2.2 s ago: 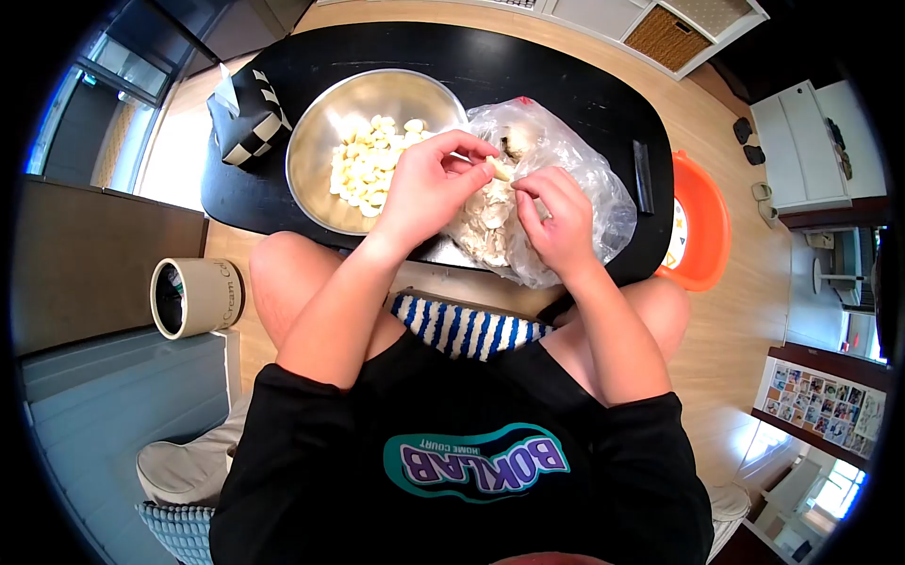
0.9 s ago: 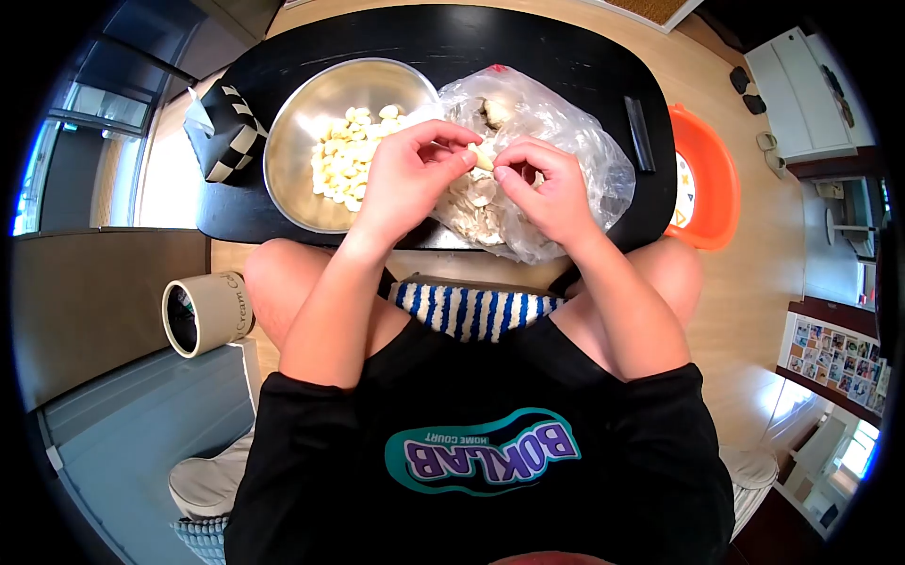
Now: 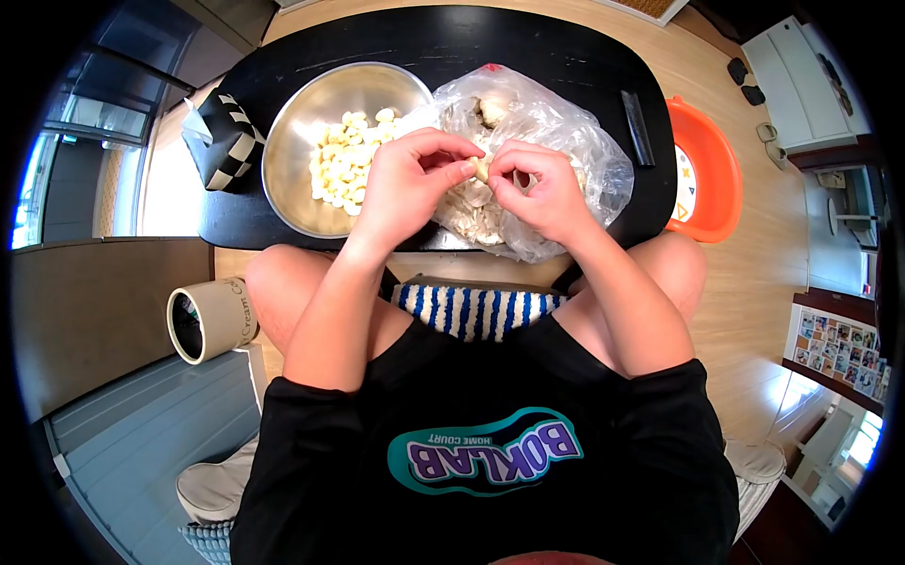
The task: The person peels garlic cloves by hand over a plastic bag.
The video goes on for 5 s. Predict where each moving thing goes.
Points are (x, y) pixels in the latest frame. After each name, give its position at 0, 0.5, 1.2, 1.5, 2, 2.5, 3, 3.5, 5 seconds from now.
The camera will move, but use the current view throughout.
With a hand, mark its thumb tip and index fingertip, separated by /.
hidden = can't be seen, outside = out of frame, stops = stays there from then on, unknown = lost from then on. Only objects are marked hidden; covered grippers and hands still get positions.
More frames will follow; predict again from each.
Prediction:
right hand: (494, 183)/(492, 180) (497, 180)/(497, 177) (486, 183)/(486, 189) (486, 185)/(485, 190) (488, 177)/(486, 185) (487, 166)/(482, 179) stops

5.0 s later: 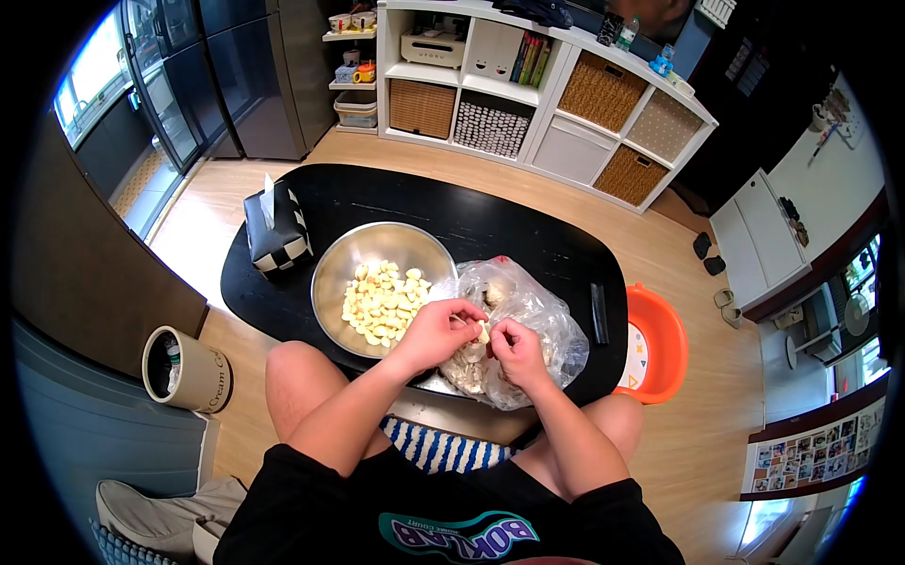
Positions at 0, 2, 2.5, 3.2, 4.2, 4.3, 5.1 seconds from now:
left hand: (478, 329)/(483, 320) (476, 328)/(479, 322) (476, 332)/(483, 322) (474, 331)/(474, 324) (472, 344)/(471, 340) stops
right hand: (490, 334)/(489, 340) (486, 340)/(484, 333) (478, 341)/(478, 326) (482, 341)/(482, 331) (485, 353)/(487, 346) stops

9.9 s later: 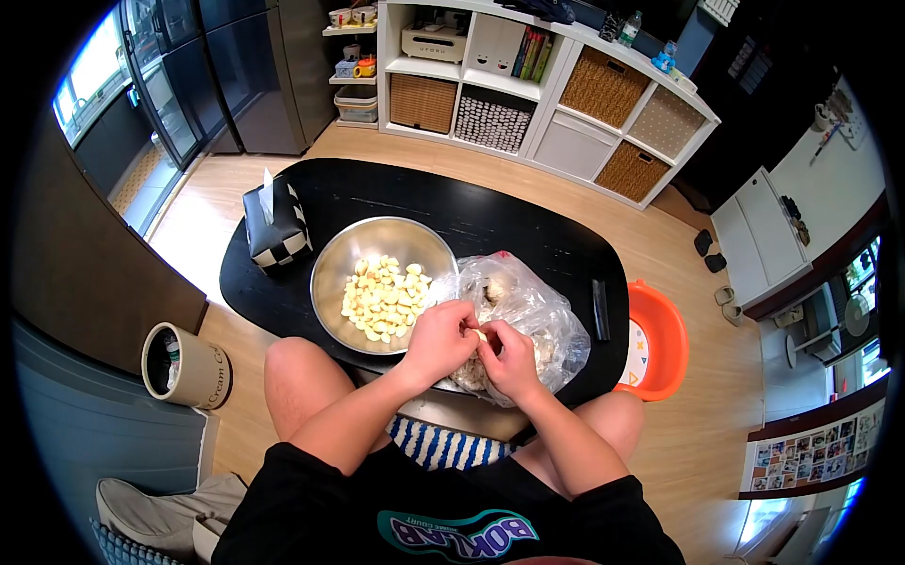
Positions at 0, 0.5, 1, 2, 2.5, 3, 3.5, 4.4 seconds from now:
garlic clove: (481, 335) (486, 331) (496, 326) (494, 328) (492, 330) (493, 330) (492, 324) (503, 319)
right hand: (480, 343)/(483, 333) (487, 336)/(491, 329) (491, 330)/(498, 323) (488, 334)/(495, 326) (488, 336)/(494, 326) (487, 334)/(493, 326) (491, 330)/(496, 321) (507, 321)/(508, 312)

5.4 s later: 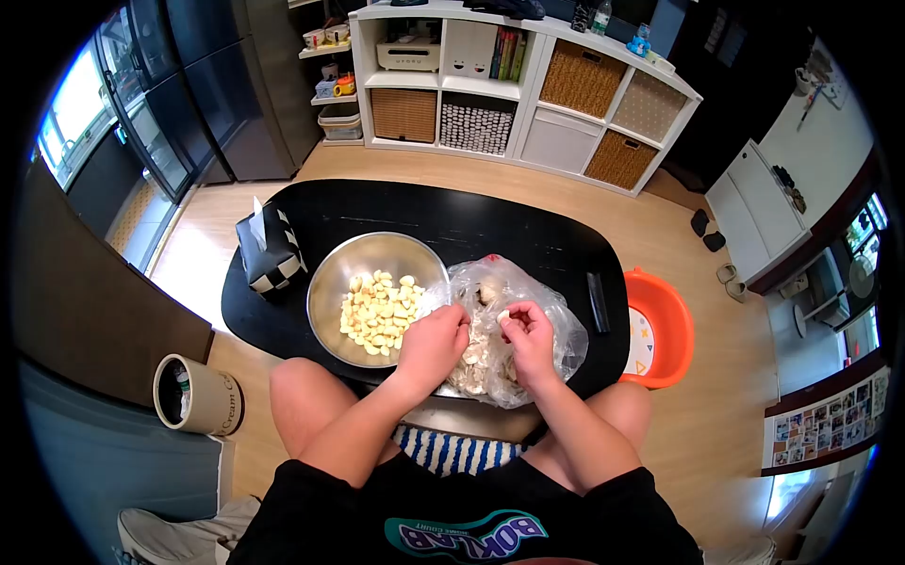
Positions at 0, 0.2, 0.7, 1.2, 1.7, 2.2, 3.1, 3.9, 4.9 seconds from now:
garlic clove: (503, 316) (499, 318) (492, 323) (488, 324) (483, 327) stops
right hand: (501, 320)/(506, 311) (497, 322)/(499, 310) (490, 326)/(489, 316) (488, 330)/(487, 318) (482, 335)/(483, 321) stops

